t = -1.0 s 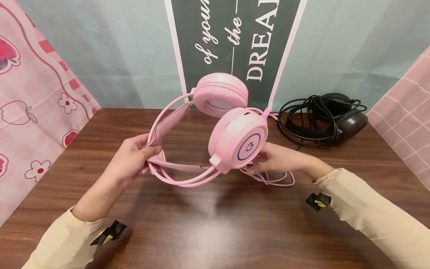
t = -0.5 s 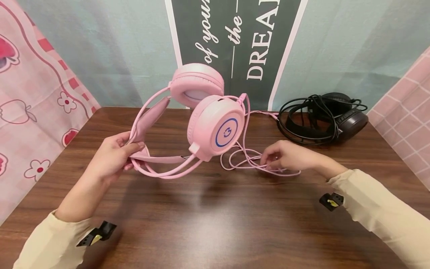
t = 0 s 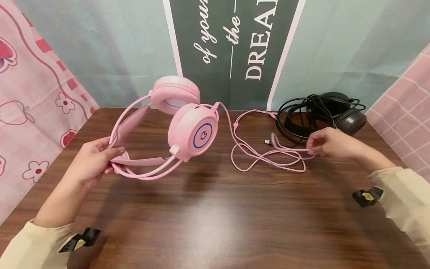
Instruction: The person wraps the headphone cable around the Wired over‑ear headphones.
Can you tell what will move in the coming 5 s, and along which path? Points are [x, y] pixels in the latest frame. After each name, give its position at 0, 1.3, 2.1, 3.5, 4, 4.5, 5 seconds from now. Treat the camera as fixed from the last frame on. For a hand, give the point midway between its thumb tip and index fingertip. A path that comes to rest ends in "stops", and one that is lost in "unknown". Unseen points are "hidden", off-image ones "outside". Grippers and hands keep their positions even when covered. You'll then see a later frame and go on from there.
pink over-ear headphones: [171, 130] [184, 141] [186, 157] [181, 161] [188, 162] [194, 162] [196, 164]
pink headphone cable: [272, 152] [272, 155] [279, 136] [275, 149] [280, 137] [283, 137] [289, 149]
left hand: [126, 148] [136, 153] [138, 153] [133, 155] [140, 158] [149, 157] [150, 157]
right hand: [316, 153] [291, 173] [334, 112] [320, 153] [317, 120] [304, 120] [295, 128]

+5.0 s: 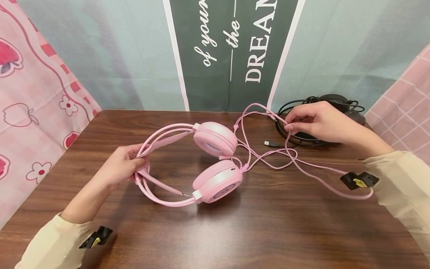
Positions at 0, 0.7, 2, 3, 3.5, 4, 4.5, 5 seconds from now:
pink over-ear headphones: [196, 164] [196, 164] [194, 159] [196, 157] [200, 157] [209, 160] [218, 164] [226, 169]
pink headphone cable: [288, 149] [294, 151] [282, 151] [279, 153] [283, 158] [284, 159] [286, 159] [289, 160]
left hand: [152, 157] [152, 156] [149, 152] [150, 149] [156, 149] [165, 153] [174, 153] [180, 155]
right hand: [293, 129] [298, 121] [281, 116] [283, 128] [263, 154] [248, 142] [246, 138] [244, 138]

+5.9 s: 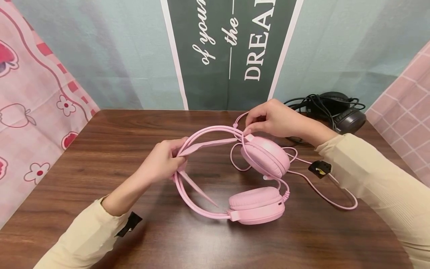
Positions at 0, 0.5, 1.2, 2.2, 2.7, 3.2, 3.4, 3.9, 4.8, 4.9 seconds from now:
pink over-ear headphones: [236, 176] [236, 174] [213, 143] [200, 130] [202, 131] [201, 123] [197, 117] [196, 113] [198, 122] [201, 125]
pink headphone cable: [294, 161] [294, 160] [295, 150] [282, 148] [282, 147] [281, 146] [277, 147] [261, 151] [244, 153] [243, 152]
left hand: [190, 158] [190, 155] [165, 144] [156, 145] [159, 146] [160, 147] [161, 147] [163, 144] stops
right hand: [251, 132] [256, 127] [285, 121] [299, 138] [308, 128] [308, 126] [303, 131] [278, 150] [257, 156] [253, 153]

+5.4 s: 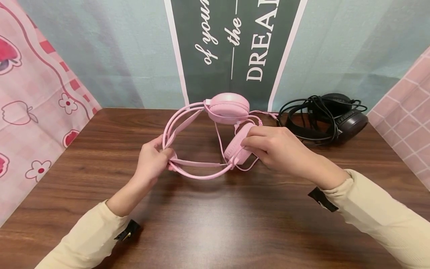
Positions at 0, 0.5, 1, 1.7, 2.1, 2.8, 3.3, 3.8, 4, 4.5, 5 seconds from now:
pink over-ear headphones: [215, 136] [218, 145] [222, 157] [222, 161] [228, 168] [236, 170] [244, 179] [245, 180] [240, 177] [232, 166] [224, 151]
pink headphone cable: [249, 142] [244, 146] [266, 147] [268, 140] [261, 141] [251, 146] [247, 158] [248, 158] [252, 142] [270, 128] [277, 125]
left hand: [175, 147] [176, 147] [176, 152] [176, 158] [183, 162] [191, 162] [199, 163] [198, 165] [193, 161] [180, 155] [174, 152]
right hand: [251, 147] [256, 149] [276, 138] [283, 128] [275, 123] [264, 116] [256, 133] [264, 132] [270, 128] [281, 122] [292, 117]

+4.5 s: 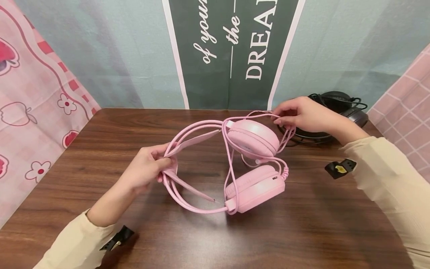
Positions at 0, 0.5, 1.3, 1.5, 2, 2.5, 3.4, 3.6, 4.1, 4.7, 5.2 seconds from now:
pink over-ear headphones: [231, 166] [223, 150] [221, 143] [216, 139] [214, 138] [213, 138] [209, 134] [209, 134] [203, 131] [205, 133] [203, 130]
pink headphone cable: [269, 127] [276, 124] [277, 125] [279, 124] [286, 124] [288, 123] [292, 128] [292, 127] [286, 129] [286, 137] [289, 141]
left hand: [179, 155] [172, 152] [171, 150] [168, 150] [166, 150] [167, 150] [163, 149] [162, 149] [159, 150] stops
right hand: [281, 122] [291, 116] [293, 114] [294, 113] [297, 112] [301, 117] [305, 119] [306, 120] [307, 124] [309, 138] [314, 138]

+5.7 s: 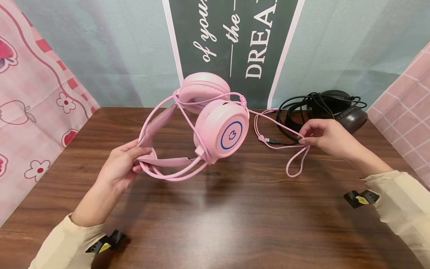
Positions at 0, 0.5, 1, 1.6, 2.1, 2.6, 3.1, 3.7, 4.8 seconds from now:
pink over-ear headphones: [198, 127] [188, 118] [188, 117] [187, 115] [176, 109] [166, 104] [164, 102] [161, 99] [191, 112]
left hand: [152, 147] [148, 145] [147, 145] [146, 143] [140, 142] [138, 144] [139, 145] [140, 141] [156, 135]
right hand: [308, 140] [305, 144] [309, 142] [313, 129] [314, 134] [312, 134] [309, 133] [300, 145] [281, 128]

